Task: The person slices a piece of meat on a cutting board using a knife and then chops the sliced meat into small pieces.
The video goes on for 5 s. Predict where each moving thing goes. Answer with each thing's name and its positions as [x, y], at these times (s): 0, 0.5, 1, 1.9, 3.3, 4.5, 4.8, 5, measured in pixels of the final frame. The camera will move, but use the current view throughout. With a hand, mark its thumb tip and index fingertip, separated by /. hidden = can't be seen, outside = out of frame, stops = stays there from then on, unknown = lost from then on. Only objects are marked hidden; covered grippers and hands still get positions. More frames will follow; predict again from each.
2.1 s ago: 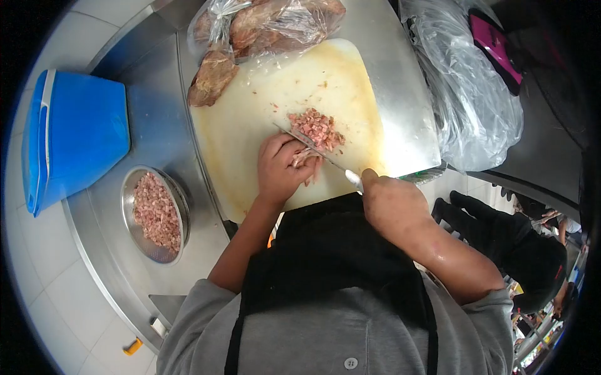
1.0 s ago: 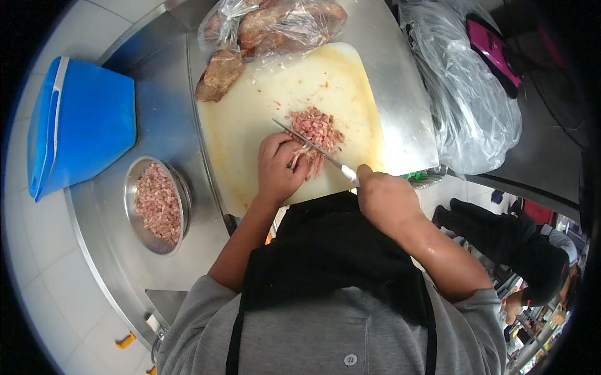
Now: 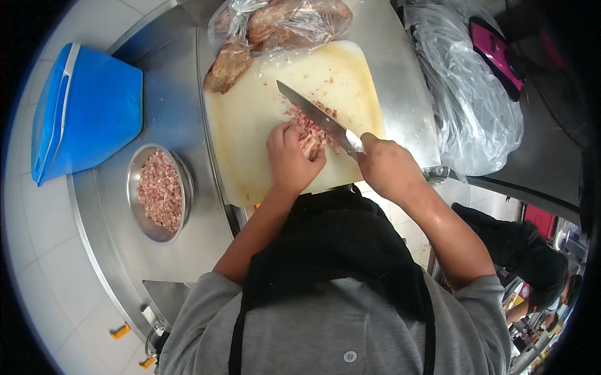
white-handled kitchen knife: [325, 122] [327, 148] [304, 132] [326, 153] [316, 137] [314, 139] [321, 146] [316, 155]
bunch of sliced pink meat strips: [310, 138] [306, 150] [306, 150] [305, 152] [304, 154] stops
left hand: [319, 149]/[300, 130] [308, 152]/[302, 140] [307, 154]/[301, 143] [296, 148]/[294, 139] [318, 165]/[299, 143] [294, 159]/[292, 148] [283, 151]/[277, 136] [295, 155]/[289, 144]
right hand: [360, 156]/[370, 152] [374, 180]/[374, 177] [346, 158]/[346, 153] [370, 180]/[372, 177] [352, 165]/[359, 160] [353, 171]/[361, 167] [366, 178]/[368, 176] [363, 186]/[366, 184]

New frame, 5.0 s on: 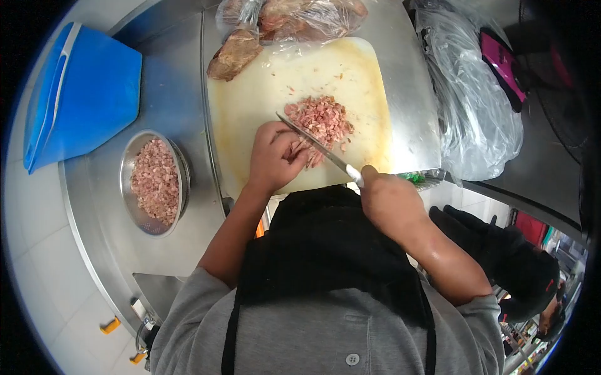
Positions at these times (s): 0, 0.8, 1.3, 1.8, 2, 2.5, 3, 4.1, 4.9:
white-handled kitchen knife: [325, 152] [321, 142] [303, 138] [316, 154] [316, 155] [308, 142] [312, 145] [308, 146] [303, 149]
bunch of sliced pink meat strips: [307, 149] [304, 148] [305, 154] [304, 155] [304, 156] [305, 160] [302, 151] [298, 156] [297, 159]
left hand: [302, 150]/[297, 138] [301, 152]/[295, 145] [297, 147]/[296, 142] [297, 155]/[294, 149] [295, 151]/[294, 148] [310, 157]/[301, 149] [302, 161]/[295, 155] [296, 158]/[293, 151] [290, 154]/[291, 151]
right hand: [371, 186]/[374, 184] [368, 178]/[369, 175] [344, 178]/[346, 175] [364, 186]/[366, 185] [363, 186]/[365, 185] [350, 169]/[348, 165] [357, 179]/[356, 173] [353, 174]/[356, 173] [341, 177]/[347, 172]

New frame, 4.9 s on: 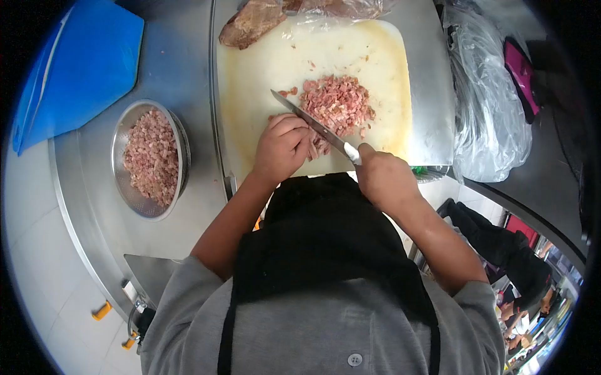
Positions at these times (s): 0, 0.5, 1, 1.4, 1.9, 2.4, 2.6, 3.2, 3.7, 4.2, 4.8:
white-handled kitchen knife: [322, 130] [337, 132] [334, 148] [319, 137] [315, 140] [313, 145] [317, 143] [319, 153] [318, 151] [311, 150] [315, 133]
bunch of sliced pink meat strips: [316, 141] [315, 136] [311, 141] [311, 148] [307, 148] [304, 151] [303, 150] [299, 150] [299, 150] [294, 152] [299, 148]
left hand: [308, 135]/[309, 132] [309, 154]/[311, 147] [305, 142]/[303, 139] [305, 141]/[307, 137] [302, 147]/[305, 143] [293, 145]/[296, 142] [290, 146]/[294, 143] [293, 150]/[294, 145] [289, 148]/[293, 144] [285, 147]/[289, 142] [303, 164]/[297, 154]
right hand: [362, 165]/[368, 160] [377, 173]/[382, 172] [379, 188]/[382, 186] [361, 168]/[364, 167] [358, 180]/[360, 177] [358, 183]/[360, 179] [364, 178]/[365, 174] [363, 185]/[369, 181] [366, 184]/[366, 180] [358, 182]/[362, 178] [350, 169]/[360, 162]

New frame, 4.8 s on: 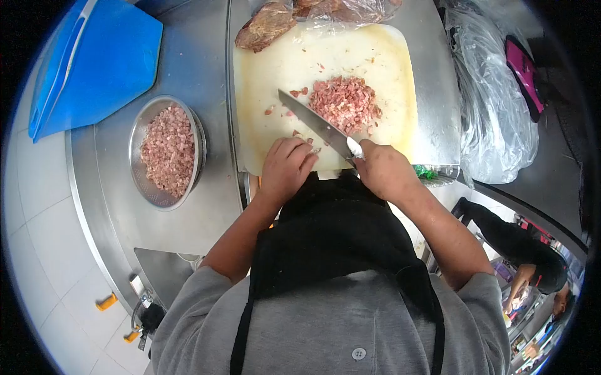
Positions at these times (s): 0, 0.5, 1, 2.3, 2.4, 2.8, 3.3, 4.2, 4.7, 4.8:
white-handled kitchen knife: [324, 128] [328, 129] [330, 137] [336, 141] [335, 140] [325, 131] [329, 137] stops
bunch of sliced pink meat strips: [309, 143] [308, 128] [306, 131] [314, 130] [314, 131] [317, 133] [316, 133] [311, 134] [306, 133] hidden
left hand: [313, 159]/[307, 149] [313, 136]/[304, 125] [296, 135]/[295, 129] [310, 137]/[309, 132] [308, 137]/[310, 132] [308, 141]/[314, 136] [311, 141]/[312, 136] [310, 143]/[310, 140] [304, 144]/[305, 141] [300, 148]/[302, 145]
right hand: [358, 163]/[367, 157] [363, 160]/[367, 156] [370, 169]/[374, 165] [379, 177]/[382, 175] [376, 174]/[378, 172] [370, 162]/[372, 161] [376, 168]/[379, 166] [368, 176]/[371, 173] [364, 173]/[369, 168] [370, 171]/[374, 167]

